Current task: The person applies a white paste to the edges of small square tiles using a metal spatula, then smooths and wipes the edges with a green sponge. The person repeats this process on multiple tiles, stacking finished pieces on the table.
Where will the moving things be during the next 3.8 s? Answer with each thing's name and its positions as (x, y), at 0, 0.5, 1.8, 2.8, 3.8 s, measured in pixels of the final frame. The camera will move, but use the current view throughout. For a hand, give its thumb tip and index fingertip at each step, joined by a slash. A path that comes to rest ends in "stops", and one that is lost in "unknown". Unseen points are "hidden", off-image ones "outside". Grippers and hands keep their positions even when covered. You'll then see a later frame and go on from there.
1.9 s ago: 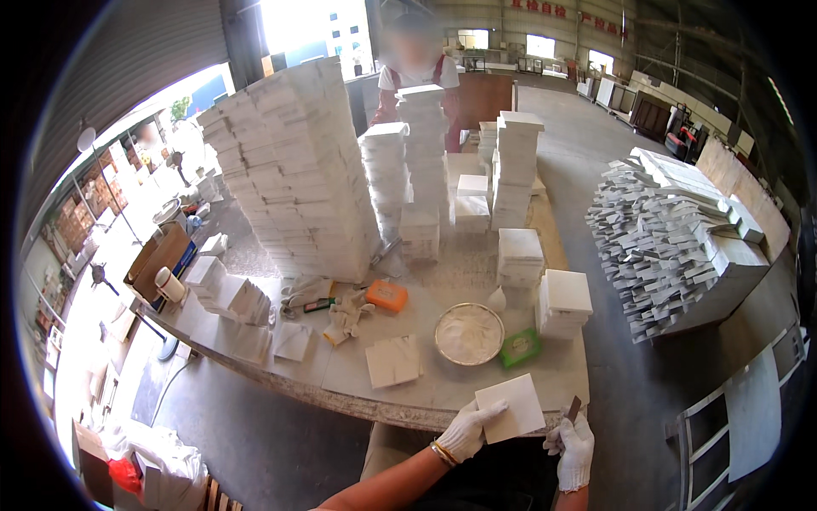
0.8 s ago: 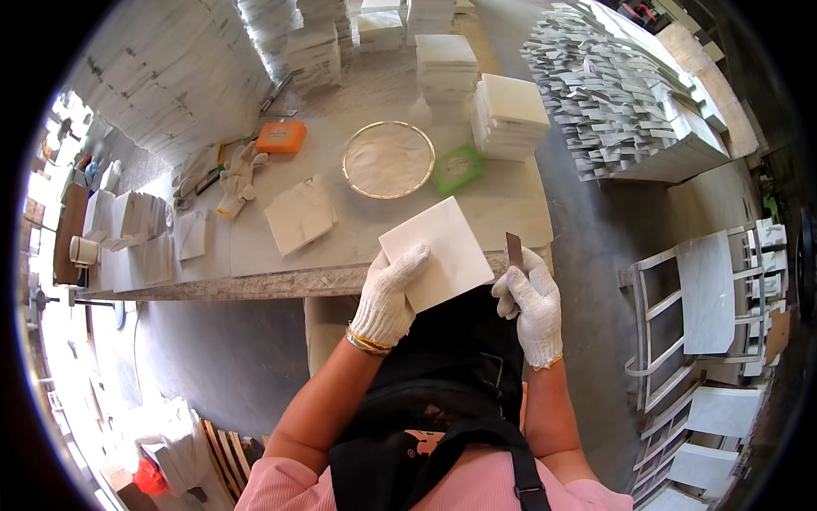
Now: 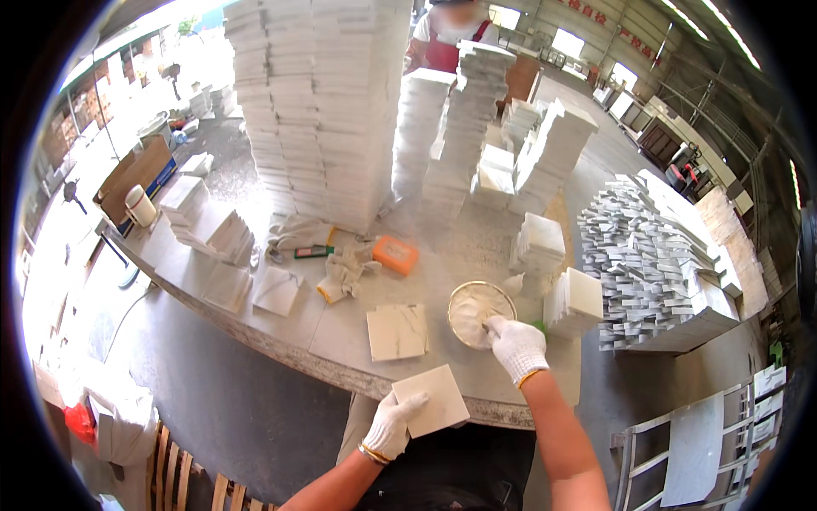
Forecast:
white square marble tile: (430, 401) (447, 413) (560, 381) stops
green sponge block: (540, 327) (519, 346) (595, 432) (595, 386) (596, 399)
left hand: (423, 397)/(425, 384) (438, 408)/(439, 396) (556, 385)/(542, 351) (559, 405)/(569, 374) (556, 407)/(565, 373)
right hand: (490, 333)/(492, 327) (529, 351)/(523, 322) (597, 429)/(592, 417) (587, 386)/(590, 377) (596, 394)/(592, 385)

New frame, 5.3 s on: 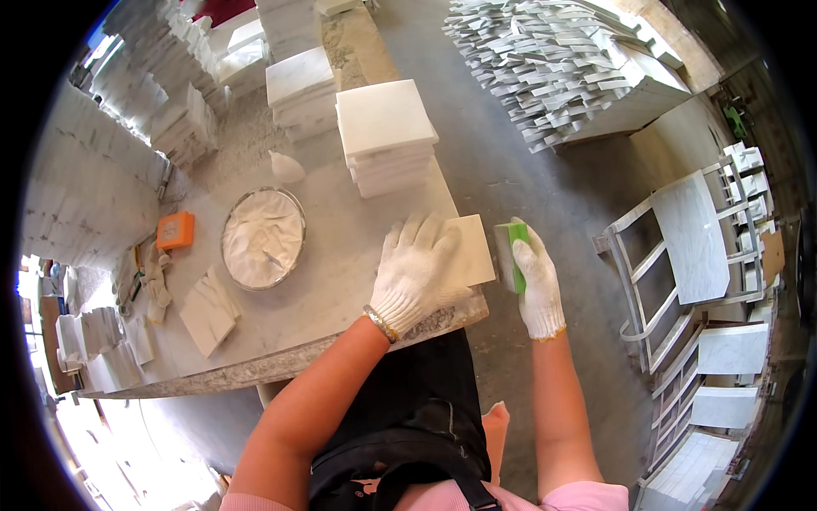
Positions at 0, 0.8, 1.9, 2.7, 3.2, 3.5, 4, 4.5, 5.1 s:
white square marble tile: (456, 253) (453, 255) (450, 257) (458, 273) (459, 278) (464, 274) (462, 274) (465, 265) (454, 273)
green sponge block: (513, 257) (507, 259) (522, 275) (511, 253) (504, 253) (511, 248) (506, 256) (512, 229) (481, 266)
left hand: (465, 288)/(452, 237) (460, 287)/(450, 236) (462, 288)/(440, 238) (459, 305)/(459, 241) (464, 302)/(458, 244) (467, 299)/(461, 235) (466, 299)/(463, 234) (464, 296)/(462, 232) (450, 299)/(446, 230)
right hand: (509, 245)/(507, 223) (499, 249)/(507, 225) (533, 260)/(527, 243) (519, 241)/(521, 221) (498, 246)/(516, 220) (506, 243)/(522, 220) (501, 256)/(523, 228) (498, 236)/(521, 211) (468, 272)/(497, 230)

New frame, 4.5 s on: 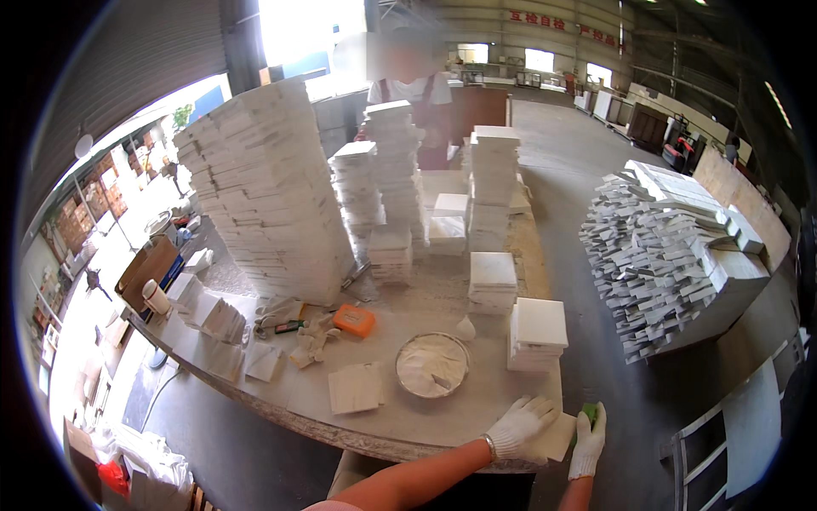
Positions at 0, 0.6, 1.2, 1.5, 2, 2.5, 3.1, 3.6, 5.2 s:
white square marble tile: (548, 433) (538, 437) (529, 431) (535, 433) (539, 433) (540, 436) (544, 438) (540, 432) (491, 469)
green sponge block: (587, 416) (554, 437) (557, 417) (553, 434) (566, 428) (578, 420) (567, 426) (560, 433) (514, 406)
left hand: (539, 455)/(554, 410) (528, 454)/(543, 407) (525, 451)/(540, 406) (528, 454)/(542, 407) (533, 455)/(548, 409) (536, 456)/(550, 411) (535, 462)/(545, 420) (533, 453)/(543, 414) (486, 501)/(494, 445)
right hand: (576, 419)/(597, 404) (547, 439)/(577, 414) (554, 424)/(580, 401) (550, 436)/(577, 412) (559, 433)/(585, 411) (566, 425)/(591, 405) (558, 428)/(585, 411) (555, 430)/(583, 408) (547, 441)/(546, 424)

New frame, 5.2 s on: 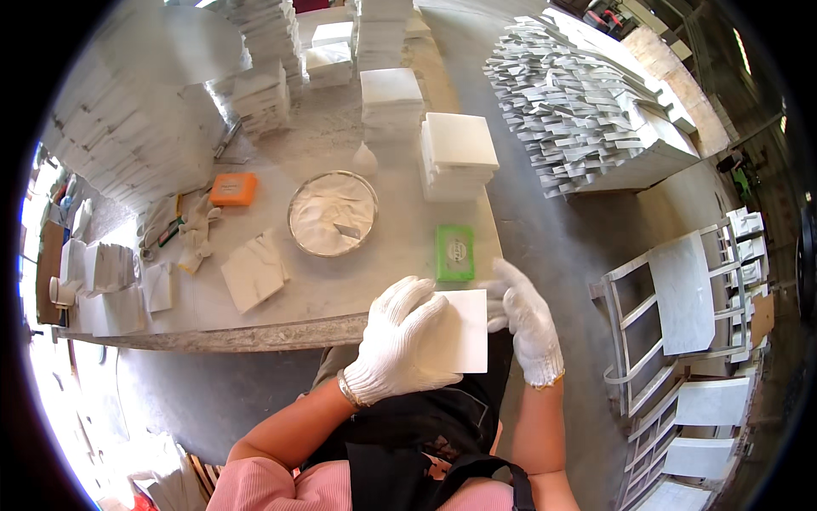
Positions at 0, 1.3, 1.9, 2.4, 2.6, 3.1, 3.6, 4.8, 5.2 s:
white square marble tile: (446, 331) (442, 363) (425, 349) (350, 309) (335, 303) (333, 307) (342, 306) (343, 295) (342, 295)
flat metal spatula blade: (347, 231) (347, 231) (347, 231) (347, 231) (347, 231) (355, 231) (365, 262) (353, 244) (349, 244)
left hand: (448, 370)/(442, 300) (435, 361)/(439, 337) (414, 346)/(422, 325) (330, 310)/(345, 289) (317, 308)/(330, 287) (312, 312)/(323, 290) (322, 312)/(332, 291) (326, 302)/(334, 285) (325, 302)/(333, 284)
right hand: (506, 288)/(494, 265) (516, 338)/(503, 326) (474, 358)/(474, 339) (427, 259)/(431, 235) (402, 240)/(421, 211) (375, 241)/(386, 210) (408, 278)/(416, 240) (394, 251)/(393, 243) (391, 253)/(390, 245)

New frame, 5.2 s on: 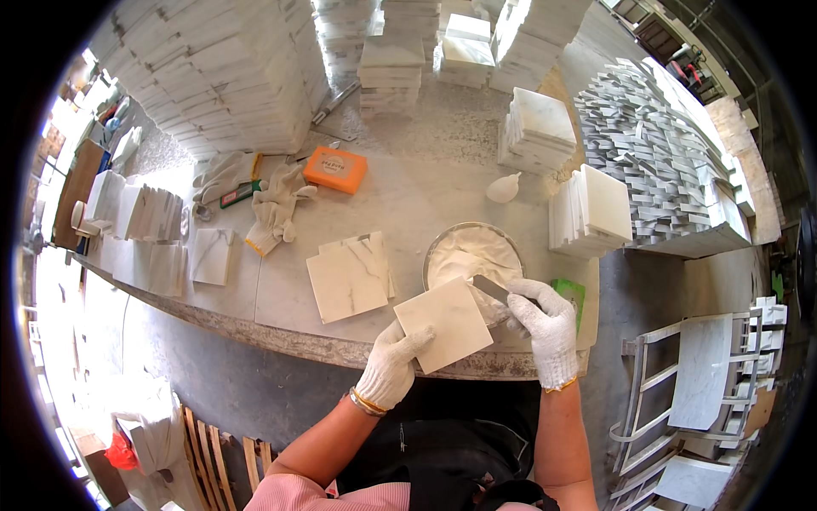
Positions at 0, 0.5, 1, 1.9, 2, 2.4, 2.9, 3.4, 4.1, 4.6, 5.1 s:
flat metal spatula blade: (493, 289) (490, 288) (488, 288) (510, 281) (508, 285) (515, 288) stops
small white squeeze bottle: (503, 188) (503, 188) (503, 188) (503, 188) (503, 188) (503, 188) (525, 196) (538, 307) (514, 310) stops
right hand: (513, 299)/(510, 287) (509, 300)/(510, 286) (512, 300)/(511, 287) (531, 291)/(529, 280) (521, 289)/(520, 278) (522, 214)/(534, 193) (509, 206)/(510, 194) (530, 321)/(533, 289) (508, 323)/(511, 292) stops

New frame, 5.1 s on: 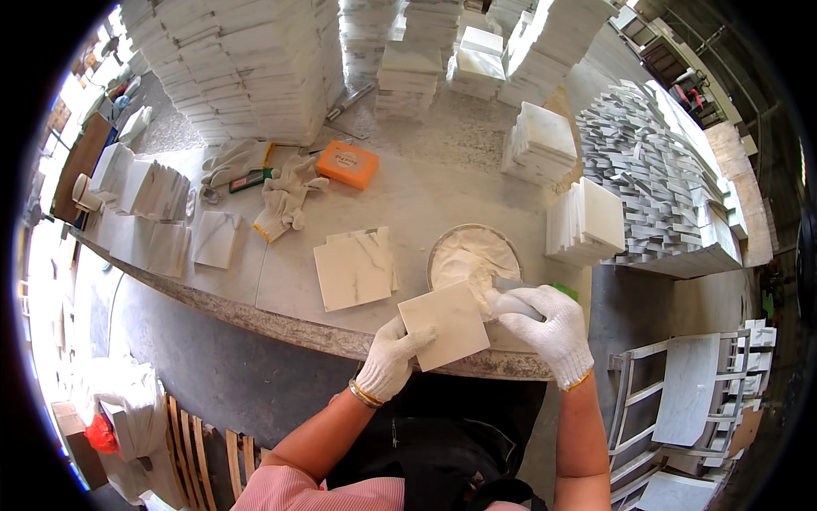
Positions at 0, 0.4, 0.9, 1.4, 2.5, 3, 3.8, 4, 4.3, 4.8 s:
white square marble tile: (444, 326) (442, 326) (442, 328) (443, 326) (440, 292) (469, 349) (562, 332) (569, 329) (579, 326) (583, 327)
flat metal spatula blade: (511, 285) (511, 285) (511, 285) (511, 286) (529, 289) (581, 315) (609, 346) (604, 342) (613, 336) (600, 361)
small white squeeze bottle: (514, 305) (545, 232) (500, 211) stops
left hand: (429, 333)/(433, 312) (429, 331)/(434, 312) (430, 333)/(433, 312) (430, 332)/(432, 312) (447, 309)/(438, 282) (462, 341)/(462, 323) (564, 328)/(559, 305) (565, 328)/(566, 298) (582, 353)/(578, 329) (589, 351)/(573, 354)
right hand: (508, 318)/(513, 291) (541, 235)/(543, 227) (502, 213)/(505, 201) (517, 286)/(520, 278) (534, 310)/(544, 292) (581, 324)/(574, 322) (600, 363)/(601, 352) (593, 359)/(597, 346) (601, 361)/(603, 345) (584, 383)/(596, 360)

